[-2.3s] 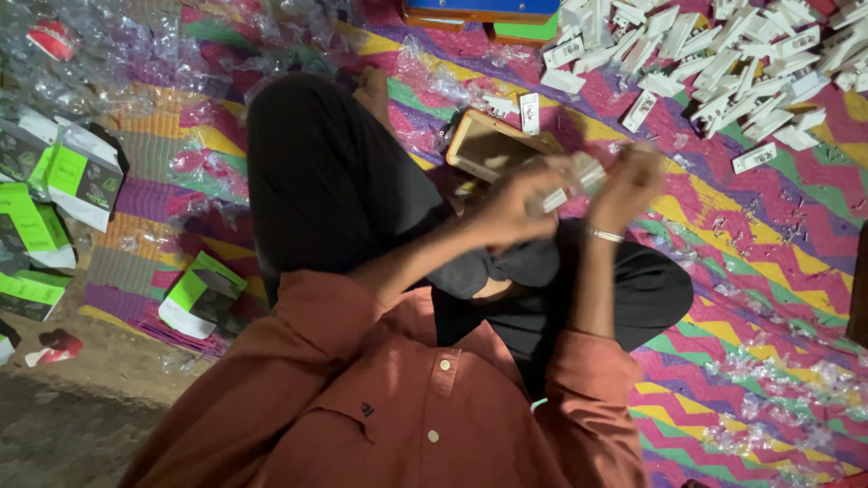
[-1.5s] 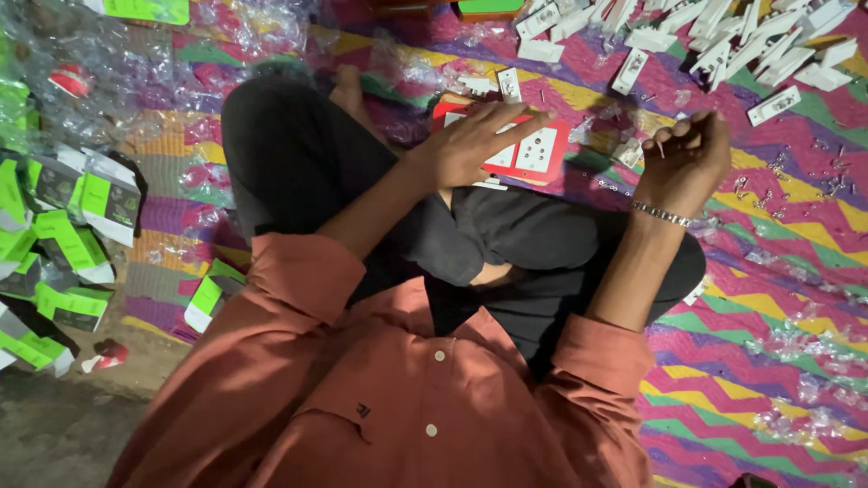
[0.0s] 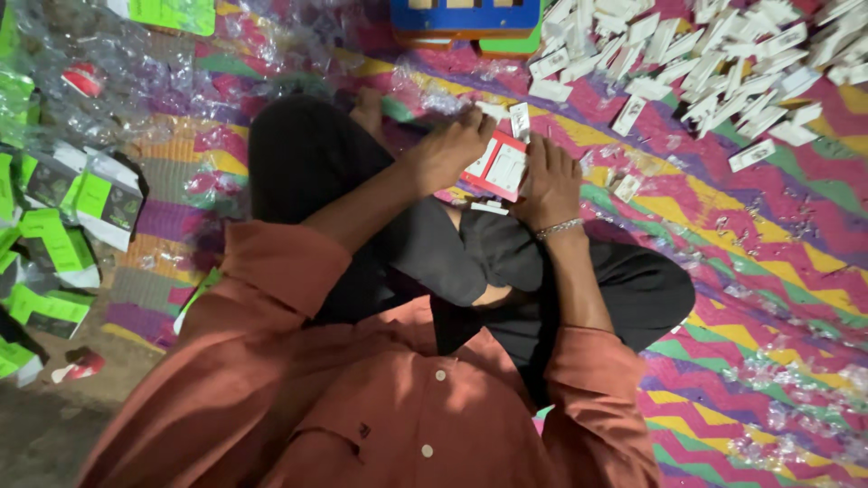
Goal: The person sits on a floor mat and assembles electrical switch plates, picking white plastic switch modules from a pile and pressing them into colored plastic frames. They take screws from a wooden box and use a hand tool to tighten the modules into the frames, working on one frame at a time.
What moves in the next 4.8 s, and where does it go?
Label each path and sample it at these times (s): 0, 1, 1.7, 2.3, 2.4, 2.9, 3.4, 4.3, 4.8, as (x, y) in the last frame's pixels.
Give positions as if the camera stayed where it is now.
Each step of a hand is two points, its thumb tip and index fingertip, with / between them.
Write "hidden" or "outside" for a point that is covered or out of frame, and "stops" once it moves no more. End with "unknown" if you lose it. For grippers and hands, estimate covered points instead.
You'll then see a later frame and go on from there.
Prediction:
red faceplate with white sockets: (491, 160) (680, 401) (667, 420) stops
red-brown wooden switch box: (468, 190) (671, 376) (661, 397) stops
dark blue three-slot faceplate: (464, 14) (464, 14) outside (521, 111) (529, 156) (520, 174) (518, 174) (543, 148) (527, 162)
orange-sided wooden switch box: (441, 41) (441, 41) (479, 36) (508, 96) (512, 105) (535, 152) (561, 165) stops
left hand: (457, 149)/(482, 124) (507, 69)/(495, 15) (436, 43)/outside (469, 119)/(492, 73) (474, 161)/(508, 111) (446, 182)/(470, 127) (501, 125)/(481, 144) (482, 143)/(497, 173) (510, 178)/(556, 192)
right hand: (513, 206)/(532, 134) (615, 357)/(626, 364) outside (754, 292)/(737, 261) (683, 219)/(688, 208) (576, 187)/(589, 180) (597, 169)/(581, 195) (587, 69)/(587, 86) (407, 144)/(427, 112)

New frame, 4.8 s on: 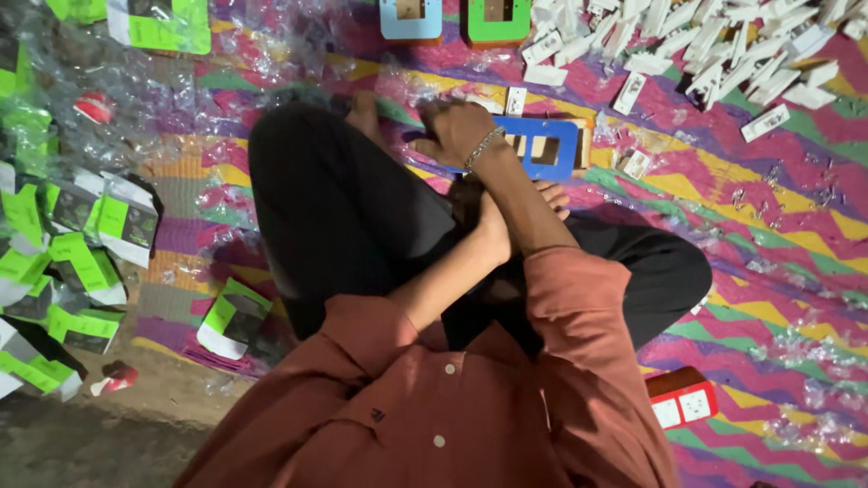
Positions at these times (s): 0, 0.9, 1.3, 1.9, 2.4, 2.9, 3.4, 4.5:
dark blue three-slot faceplate: (522, 148) (552, 145) (524, 142) (530, 153) (531, 149) (572, 133) (548, 145) (498, 134)
orange-sided wooden switch box: (570, 144) (570, 144) (570, 144) (524, 132) (522, 145) (535, 107) (508, 128) (476, 140)
left hand: (512, 166)/(561, 177) (485, 166)/(487, 157) (475, 157)/(478, 144) (476, 165)/(454, 125) (483, 170)/(486, 118) (534, 166)/(491, 98) (537, 177)/(521, 145) (460, 118)/(438, 87)
right hand: (406, 142)/(424, 108) (443, 133)/(440, 84) (627, 115)/(615, 114) (591, 143)/(603, 126) (550, 177)/(575, 103) (540, 168)/(586, 102) (511, 180)/(577, 120) (587, 180)/(567, 121)

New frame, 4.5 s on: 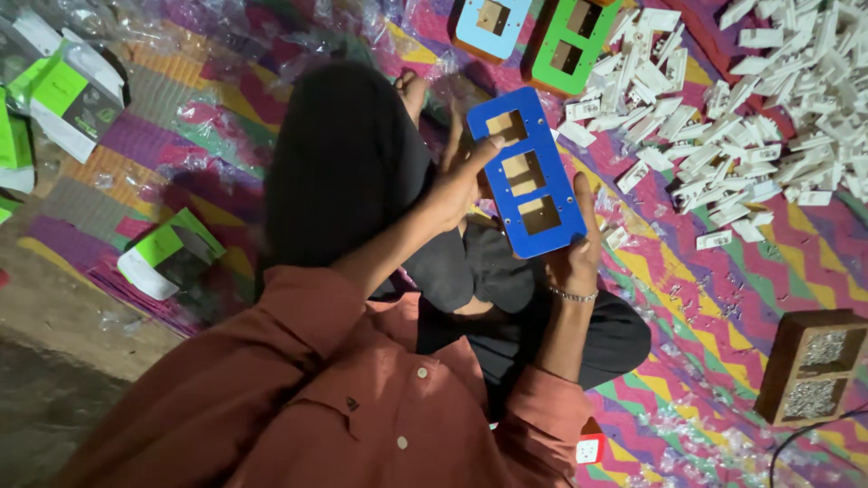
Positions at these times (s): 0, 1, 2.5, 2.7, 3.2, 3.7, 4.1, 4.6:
dark blue three-slot faceplate: (525, 172) (518, 177) (530, 206) (524, 203) (513, 189) (494, 154) (484, 173) (492, 169)
orange-sided wooden switch box: (522, 175) (522, 201) (546, 181) (539, 187) (542, 168) stops
left hand: (494, 142)/(480, 104) (494, 144)/(487, 106) (489, 176)/(492, 144) (482, 179)/(479, 128) (470, 146)/(483, 136) (435, 126)/(447, 121) (431, 137)/(439, 132) (445, 139)/(452, 141)
right hand: (586, 242)/(576, 181) (583, 219)/(556, 188) (565, 228)/(588, 193) (558, 224)/(571, 193) (543, 207)/(595, 166) (651, 203)/(673, 192) (793, 136)/(862, 108) (708, 165)/(745, 148)

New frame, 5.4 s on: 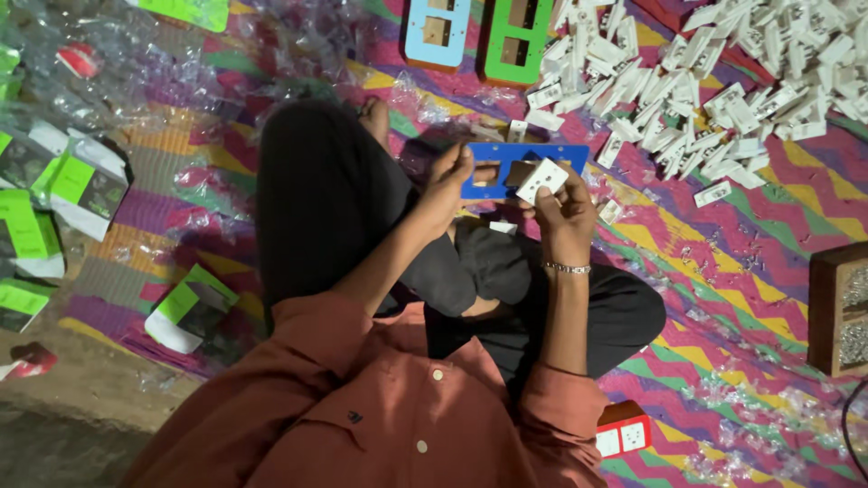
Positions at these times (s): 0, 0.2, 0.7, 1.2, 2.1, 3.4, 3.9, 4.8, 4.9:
dark blue three-slot faceplate: (519, 171) (533, 178) (515, 175) (495, 156) (474, 160) (494, 161) (514, 176) (494, 191) (487, 192)
white square socket module: (542, 182) (522, 184) (481, 181) (454, 162) (439, 163) (461, 164) (489, 175) (490, 191) (484, 192)
left hand: (470, 146)/(490, 147) (477, 151)/(496, 149) (462, 156)/(481, 150) (455, 165)/(450, 135) (439, 163)/(432, 138) (459, 167)/(449, 135) (487, 178)/(489, 150) (491, 190)/(494, 166) (489, 187)/(484, 161)
right hand: (544, 189)/(552, 167) (523, 192)/(531, 174) (495, 189)/(498, 181) (632, 194)/(634, 190) (736, 236)/(742, 235) (743, 216)/(744, 220) (513, 186)/(518, 180) (501, 189)/(519, 175) (495, 190)/(512, 186)

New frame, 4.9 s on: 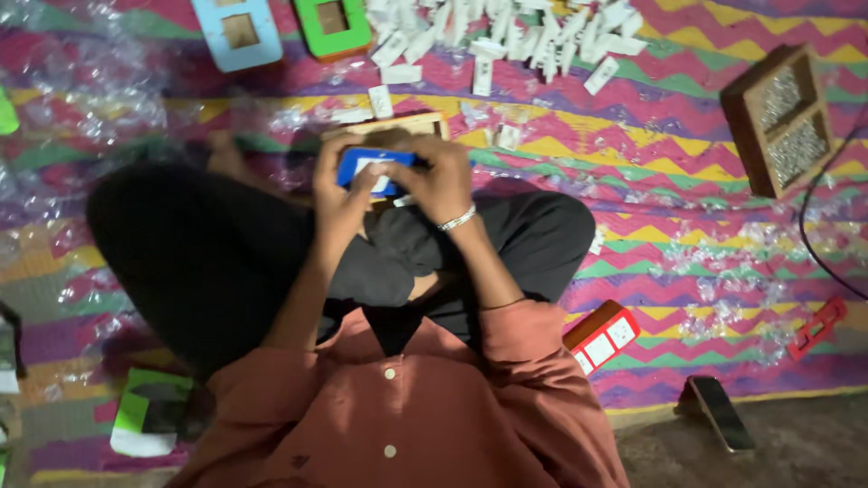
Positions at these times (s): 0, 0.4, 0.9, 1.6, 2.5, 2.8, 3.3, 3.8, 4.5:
dark blue three-slot faceplate: (377, 171) (385, 191) (361, 214) (387, 226) (409, 235) stops
white square socket module: (374, 172) (349, 173) (351, 180) (383, 185) (400, 185) (405, 185) (402, 183) stops
left hand: (377, 165)/(359, 141) (337, 155)/(336, 151) (328, 150)/(358, 138) (362, 186)/(375, 141) (386, 191)/(387, 146) (392, 191)/(393, 148) (392, 187)/(393, 152) stops
right hand: (382, 166)/(399, 154) (435, 218)/(423, 192) (619, 135)/(626, 131) (447, 163)/(445, 156) (401, 187)/(398, 178) (406, 191)/(408, 180) (402, 194)/(398, 178) stops

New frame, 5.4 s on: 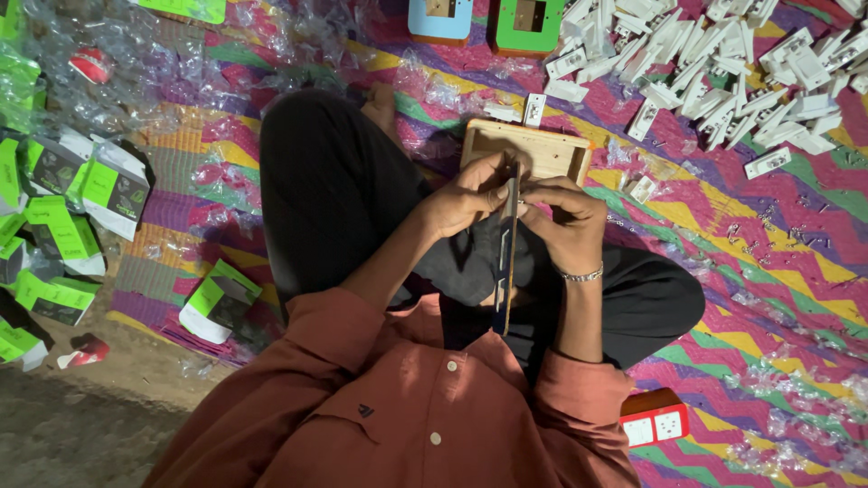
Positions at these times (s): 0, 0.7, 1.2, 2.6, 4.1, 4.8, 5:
dark blue three-slot faceplate: (509, 249) (510, 252) (511, 248) (510, 251) (483, 214) (498, 212) (497, 216)
left hand: (512, 192)/(524, 171) (513, 194)/(524, 169) (512, 186)/(522, 165) (511, 188)/(521, 168) (488, 164)/(497, 165) (504, 186)/(514, 166) (513, 186)/(527, 171)
right hand: (519, 209)/(525, 196) (524, 203)/(525, 197) (521, 195)/(521, 186) (520, 199)/(523, 186) (503, 174)/(505, 166) (516, 175)/(516, 161) (520, 185)/(520, 162)

